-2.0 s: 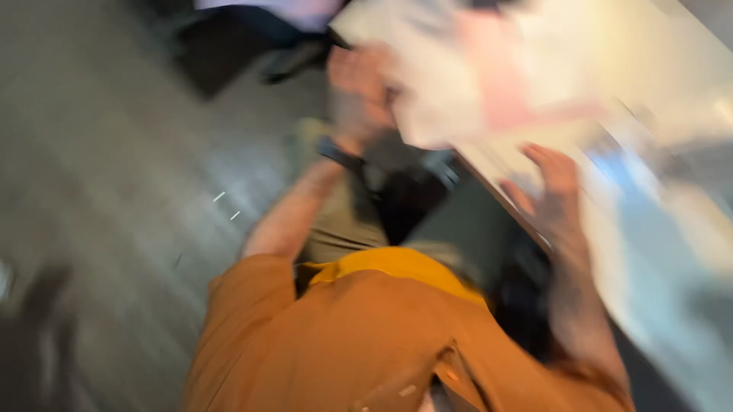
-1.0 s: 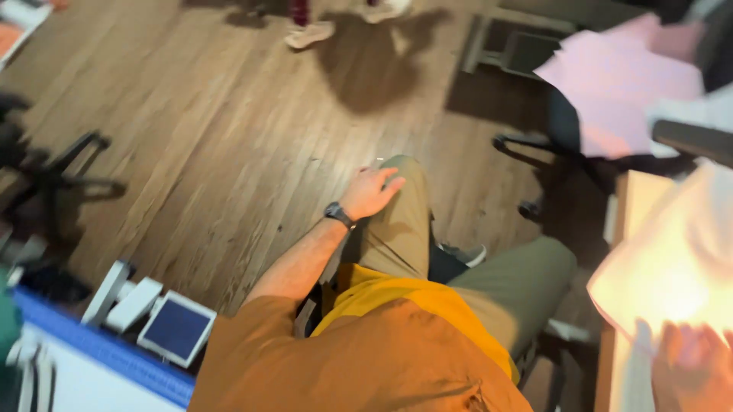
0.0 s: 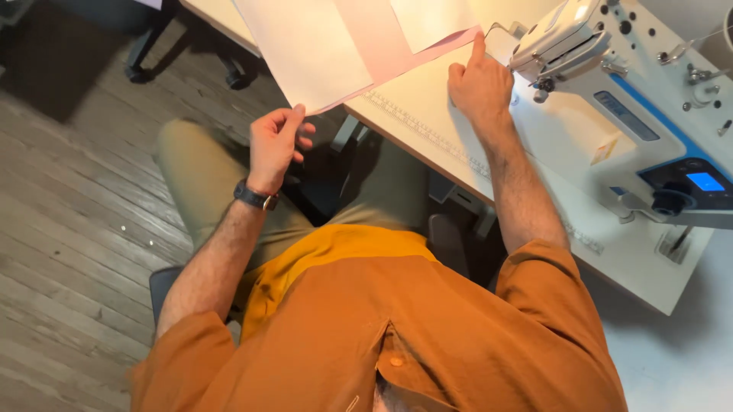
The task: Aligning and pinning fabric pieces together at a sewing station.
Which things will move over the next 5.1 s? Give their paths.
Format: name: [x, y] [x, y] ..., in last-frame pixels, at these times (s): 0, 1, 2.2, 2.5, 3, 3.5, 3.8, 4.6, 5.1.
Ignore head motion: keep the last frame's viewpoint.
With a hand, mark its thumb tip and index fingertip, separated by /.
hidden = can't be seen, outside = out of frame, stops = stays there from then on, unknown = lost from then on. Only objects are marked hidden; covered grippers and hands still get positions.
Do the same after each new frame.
pink and white layered fabric panel: [361, 34] [363, 50] [386, 42] [391, 28] [391, 28] [391, 28] [388, 32] [346, 18] [390, 28]
left hand: [299, 110]/[307, 122] [250, 89]/[265, 91] [288, 49]/[281, 58] [338, 40]/[327, 26] [369, 32]/outside [361, 28]/outside outside outside [395, 158]/[385, 98]
right hand: [463, 64]/[486, 33] [345, 110]/[347, 72] [464, 101]/[484, 70] [463, 97]/[477, 71] [466, 98]/[478, 71] [461, 100]/[476, 74] [463, 100]/[478, 78] [420, 51]/[438, 12] [419, 52]/[440, 15]

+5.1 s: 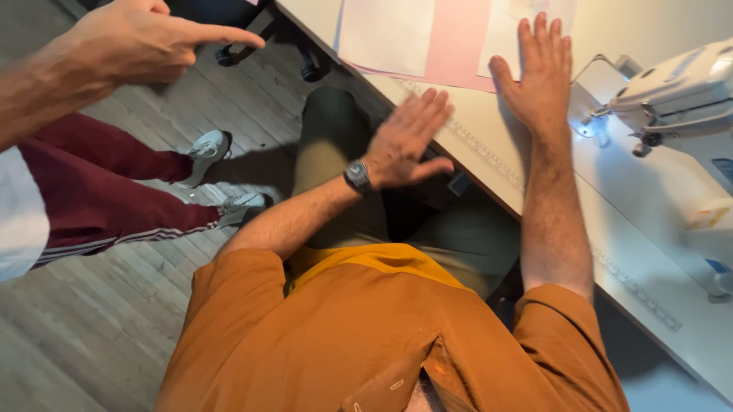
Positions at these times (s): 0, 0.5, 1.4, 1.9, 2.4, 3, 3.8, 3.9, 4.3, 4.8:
left hand: [453, 168]/[450, 105] [453, 160]/[453, 115] [458, 162]/[459, 118] [459, 158]/[457, 116] [459, 160]/[463, 117] [463, 156]/[467, 110] [456, 150]/[463, 105] [458, 150]/[467, 102] [483, 162]/[478, 108] [528, 126]/[530, 65]
right hand: [494, 61]/[523, 23] [498, 60]/[525, 20] [505, 75]/[501, 99] [458, 84]/[472, 101] [474, 121]/[488, 140] [507, 141]/[519, 164] outside unknown

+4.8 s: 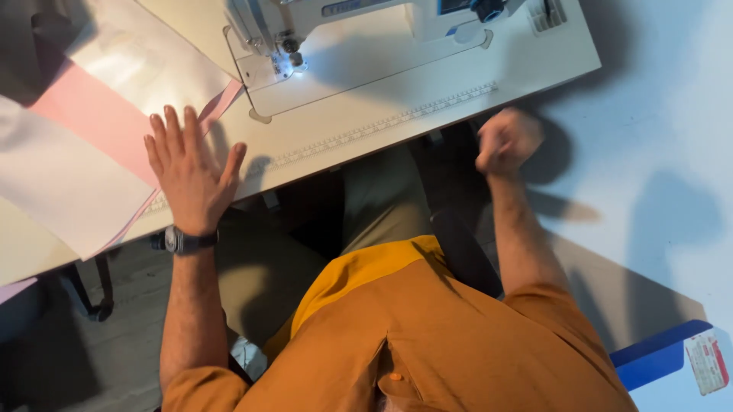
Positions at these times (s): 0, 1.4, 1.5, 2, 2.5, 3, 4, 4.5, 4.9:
left hand: [246, 142]/[191, 110] [240, 165]/[170, 129] [240, 166]/[169, 130] [235, 168]/[170, 132] [218, 181]/[162, 145] [214, 174]/[158, 142] [207, 172]/[148, 144] stops
right hand: [500, 131]/[486, 131] [309, 80]/[341, 86] [309, 79]/[347, 92] [308, 84]/[317, 77] [320, 82]/[321, 69] stops

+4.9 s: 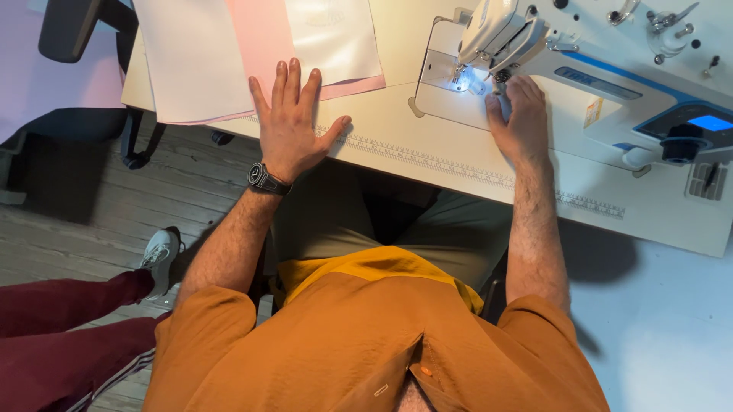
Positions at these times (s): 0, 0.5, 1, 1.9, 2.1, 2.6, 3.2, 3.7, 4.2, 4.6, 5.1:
left hand: [349, 120]/[316, 71] [348, 119]/[317, 72] [348, 118]/[315, 70] [217, 128]/[241, 146] [291, 126]/[294, 123] [313, 140]/[292, 128] [347, 157]/[319, 102] [346, 148]/[325, 106] [346, 143]/[326, 101] stops
right hand: [489, 100]/[500, 89] [490, 100]/[501, 84] [490, 100]/[504, 83] [487, 151]/[485, 150] [488, 153]/[487, 151] [455, 158]/[442, 148] [400, 181]/[423, 128] [399, 173]/[423, 127] [399, 165]/[423, 118] stops

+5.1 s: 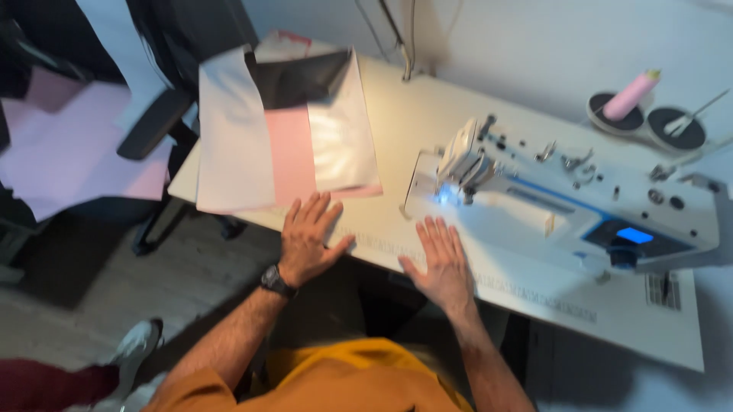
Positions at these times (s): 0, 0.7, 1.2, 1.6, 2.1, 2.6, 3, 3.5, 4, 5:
pink and white layered fabric panel: [287, 128] [287, 128] [287, 128] [287, 128] [287, 128] [287, 128] [287, 128] [297, 161] [297, 164] [303, 209]
black thread snips: hidden hidden [23, 375] [154, 322] [285, 269] [389, 226] [383, 186] [369, 173] [374, 173] [390, 245]
left hand: [354, 238]/[342, 205] [358, 237]/[342, 204] [311, 277]/[296, 257] unknown
right hand: [399, 259]/[418, 224] [387, 268]/[420, 225] [390, 273]/[422, 234] [398, 275]/[431, 234] [390, 280]/[399, 245] [407, 225]/[386, 244] [399, 186]/[394, 206] [396, 181]/[392, 200] [398, 178]/[397, 195] [424, 259]/[405, 270]

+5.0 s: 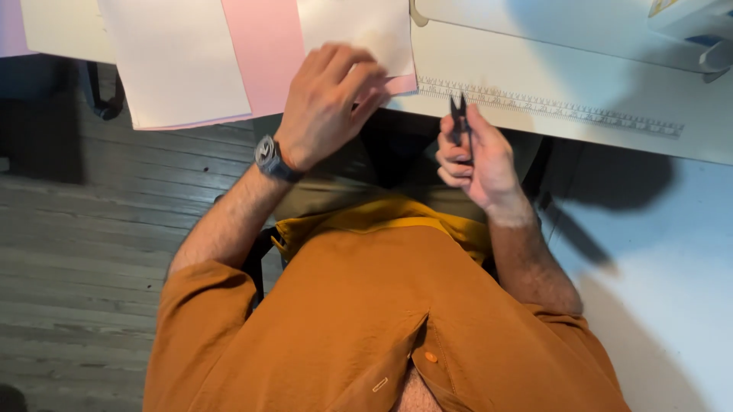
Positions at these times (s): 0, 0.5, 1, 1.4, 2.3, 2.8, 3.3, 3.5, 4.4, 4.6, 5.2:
pink and white layered fabric panel: [263, 51] [262, 60] [259, 66] [259, 66] [259, 66] [259, 66] [259, 66] [259, 66] [259, 66] [259, 66] [281, 28]
black thread snips: [459, 118] [452, 90] [407, 64] [402, 71] [406, 70] [405, 69] [407, 68] [408, 71] [511, 46] [725, 97] [593, 95]
left hand: [388, 86]/[379, 73] [387, 79]/[386, 67] [395, 85]/[398, 53] [402, 86]/[392, 25] [405, 88]/[405, 39] [400, 86]/[406, 40] [402, 91]/[409, 56] [403, 91]/[409, 58] [396, 95]/[406, 55] [393, 87]/[406, 51] [406, 88]/[405, 70]
right hand: [477, 106]/[448, 128] [440, 100]/[453, 77] [437, 86]/[431, 71] [420, 98]/[420, 81] [419, 95]/[420, 78] [425, 93]/[421, 77] [423, 89]/[421, 74] [418, 99]/[421, 73] [522, 65]/[523, 52] [685, 115]/[695, 92] [539, 100]/[539, 81]

